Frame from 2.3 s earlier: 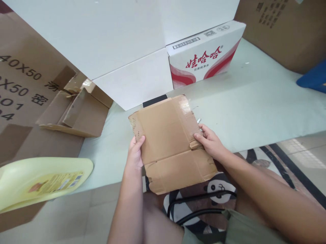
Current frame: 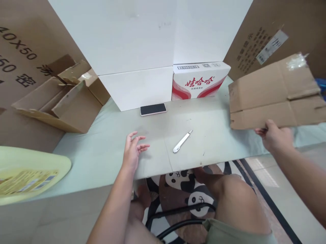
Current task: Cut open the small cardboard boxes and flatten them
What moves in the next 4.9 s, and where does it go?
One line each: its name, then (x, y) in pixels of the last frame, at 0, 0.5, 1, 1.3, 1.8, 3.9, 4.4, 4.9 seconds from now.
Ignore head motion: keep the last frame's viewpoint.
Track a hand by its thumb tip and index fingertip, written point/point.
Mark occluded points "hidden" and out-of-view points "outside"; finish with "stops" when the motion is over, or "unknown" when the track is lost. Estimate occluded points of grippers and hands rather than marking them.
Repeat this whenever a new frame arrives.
flattened brown cardboard box: (275, 96) (246, 77) stops
small brown cardboard box: (60, 106) (60, 106) (60, 106) (60, 106) (108, 128) (147, 126) (134, 120) (135, 126)
white utility knife: (182, 142) (182, 142) (182, 142) (182, 142) (182, 142) (182, 142) (185, 141) (178, 135)
left hand: (139, 136)/(136, 134) (137, 137)/(136, 135) (104, 147)/(104, 149) (91, 147)/(90, 150) (43, 173)/(27, 181) unknown
right hand: (262, 119)/(268, 122) (228, 112)/(229, 112) (145, 124)/(144, 121) (77, 130)/(59, 116) (113, 129)/(115, 123) (180, 153)/(172, 136) (179, 147)/(181, 149) (185, 141)/(180, 135)

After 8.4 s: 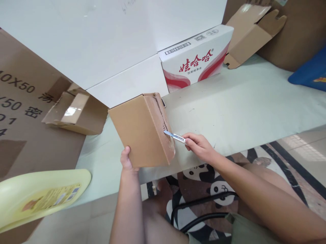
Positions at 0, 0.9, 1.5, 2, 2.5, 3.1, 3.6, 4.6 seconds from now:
small brown cardboard box: (143, 131) (142, 131) (142, 130) (145, 130) (131, 126) (147, 136) (144, 131) (128, 125)
white utility knife: (178, 138) (178, 138) (178, 138) (178, 134) (179, 135) (188, 131) (189, 133) (185, 139)
left hand: (126, 146)/(133, 140) (127, 146)/(133, 140) (128, 146)/(134, 141) (131, 144)/(136, 139) (118, 144)/(128, 134) (127, 149)/(133, 141) (130, 146)/(134, 137) (119, 145)/(128, 131)
right hand: (184, 140)/(181, 144) (184, 140)/(181, 144) (184, 139)/(181, 144) (182, 139)/(181, 142) (183, 139)/(183, 142) (186, 137)/(185, 139) (187, 138)/(181, 143) (187, 143)/(187, 151)

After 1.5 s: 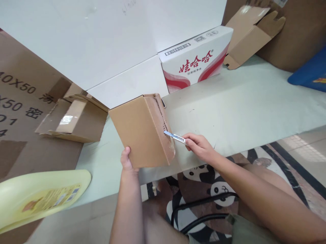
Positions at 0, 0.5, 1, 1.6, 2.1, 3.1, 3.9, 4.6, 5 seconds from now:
small brown cardboard box: (143, 131) (145, 131) (132, 127) (147, 137) (144, 131) (128, 126) (148, 129) (165, 132) (157, 128)
white utility knife: (178, 138) (178, 135) (179, 136) (188, 132) (189, 134) (185, 140) (206, 129) stops
left hand: (128, 146)/(134, 141) (131, 145)/(136, 140) (119, 145)/(129, 135) (127, 150)/(133, 142) (130, 147)/(135, 137) (119, 145)/(128, 131) unknown
right hand: (184, 140)/(181, 145) (182, 139)/(181, 143) (183, 140)/(183, 143) (187, 137)/(185, 140) (187, 139)/(181, 143) (187, 144)/(187, 151) (188, 137)/(182, 124) (184, 141)/(179, 129) (185, 140)/(180, 136)

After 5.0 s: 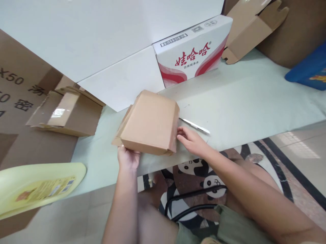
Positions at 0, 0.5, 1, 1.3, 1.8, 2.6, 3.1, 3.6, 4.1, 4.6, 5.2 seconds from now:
small brown cardboard box: (150, 123) (158, 120) (153, 121) (157, 119) (158, 124) (150, 140) (155, 132) (284, 69) (254, 33) stops
left hand: (126, 135)/(126, 132) (136, 137)/(140, 134) (131, 140)/(129, 133) (140, 140)/(134, 140) (126, 147)/(132, 150) (111, 137)/(119, 135) (109, 136)/(118, 130) (111, 142)/(117, 141) (110, 142)/(114, 141) (100, 156)/(99, 155) (84, 161)/(82, 165)
right hand: (178, 136)/(173, 131) (174, 143)/(170, 126) (181, 132)/(182, 130) (181, 130)/(179, 126) (187, 122)/(184, 126) (192, 119)/(189, 123) (181, 138)/(182, 136) (267, 115)/(271, 120) (256, 55)/(259, 55) (138, 130)/(142, 127) (64, 137)/(61, 135)

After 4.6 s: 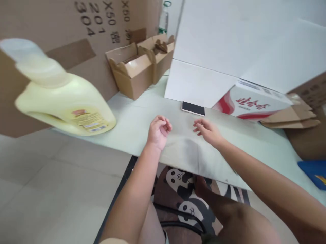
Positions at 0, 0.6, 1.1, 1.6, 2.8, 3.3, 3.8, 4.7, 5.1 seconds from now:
small brown cardboard box: (131, 70) (134, 71) (189, 131) (205, 141) hidden (189, 115) (190, 118) (183, 111) (194, 120)
white utility knife: (230, 160) (230, 160) (230, 160) (230, 160) (230, 160) (222, 150) (224, 149) (213, 157) (226, 142)
left hand: (166, 123)/(162, 121) (145, 117)/(140, 119) (146, 109)/(154, 107) (189, 121)/(186, 116) unknown
right hand: (194, 124)/(194, 124) (125, 83)/(122, 79) (221, 160)/(215, 155) (233, 153)/(236, 144) (245, 161)/(241, 155) (224, 154)/(221, 153) (229, 153)/(220, 156) (218, 159)/(215, 168) (226, 153)/(223, 141)

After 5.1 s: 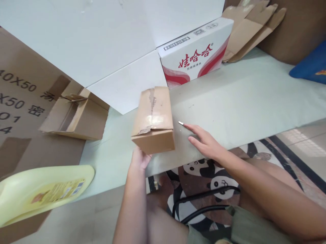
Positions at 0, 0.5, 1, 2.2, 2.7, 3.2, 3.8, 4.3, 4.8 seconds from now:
small brown cardboard box: (154, 120) (163, 129) (160, 126) (166, 125) stops
white utility knife: (184, 125) (184, 125) (189, 128) (192, 122) (186, 147) (184, 160) (185, 158) (188, 158) (187, 156)
left hand: (144, 135)/(149, 132) (164, 161)/(152, 134) (151, 150)/(145, 133) (162, 148)/(154, 133) stops
right hand: (188, 136)/(182, 125) (183, 147)/(177, 129) (194, 131)/(192, 126) (190, 141)/(191, 125) (187, 151)/(186, 152) (181, 165)/(178, 164) (179, 166)/(182, 166) (180, 165)/(184, 165) (178, 163)/(182, 162)

